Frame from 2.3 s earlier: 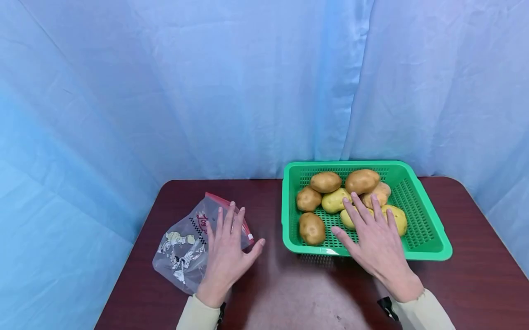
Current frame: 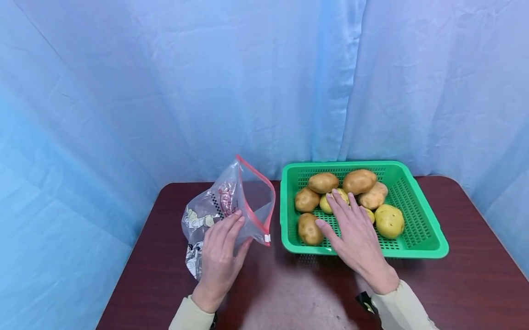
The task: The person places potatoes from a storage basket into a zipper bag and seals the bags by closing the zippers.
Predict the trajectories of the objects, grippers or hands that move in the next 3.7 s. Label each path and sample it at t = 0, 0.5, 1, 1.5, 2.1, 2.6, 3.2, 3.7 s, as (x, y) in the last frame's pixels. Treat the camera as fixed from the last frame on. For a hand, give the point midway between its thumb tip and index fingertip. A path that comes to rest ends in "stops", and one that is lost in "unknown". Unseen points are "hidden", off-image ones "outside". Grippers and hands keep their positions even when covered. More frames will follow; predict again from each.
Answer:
clear zipper bag with red seal: (226, 213) (241, 209) (245, 210) (244, 213) (245, 218) (250, 217) (247, 219) (245, 221)
left hand: (252, 227) (268, 232) (271, 237) (270, 240) (263, 219) (266, 219) (256, 215) (257, 218)
right hand: (326, 207) (312, 197) (301, 192) (294, 203) (290, 206) (292, 210) (293, 215) (303, 200)

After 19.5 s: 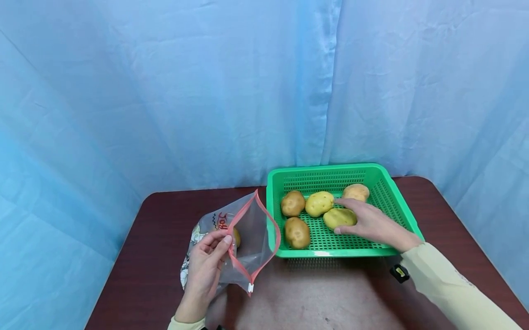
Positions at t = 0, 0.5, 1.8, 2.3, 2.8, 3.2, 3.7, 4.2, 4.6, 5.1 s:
long smooth yellow potato: (340, 219) (340, 220) (346, 210) (337, 212) (301, 220) (266, 228) (251, 239) (242, 252) stops
right hand: (337, 215) (337, 220) (346, 211) (339, 210) (310, 217) (272, 225) (256, 236) (278, 234) (310, 224) (327, 199)

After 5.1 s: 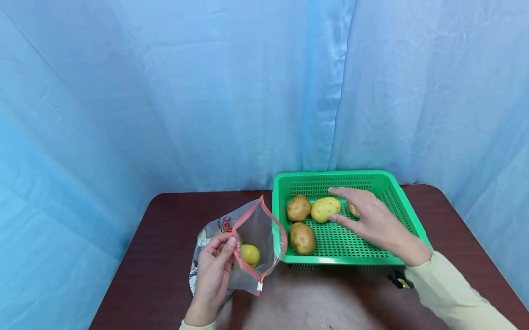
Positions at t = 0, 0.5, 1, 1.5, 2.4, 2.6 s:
right hand: (333, 204) (330, 195) (326, 197) (322, 204) (326, 208) (329, 205)

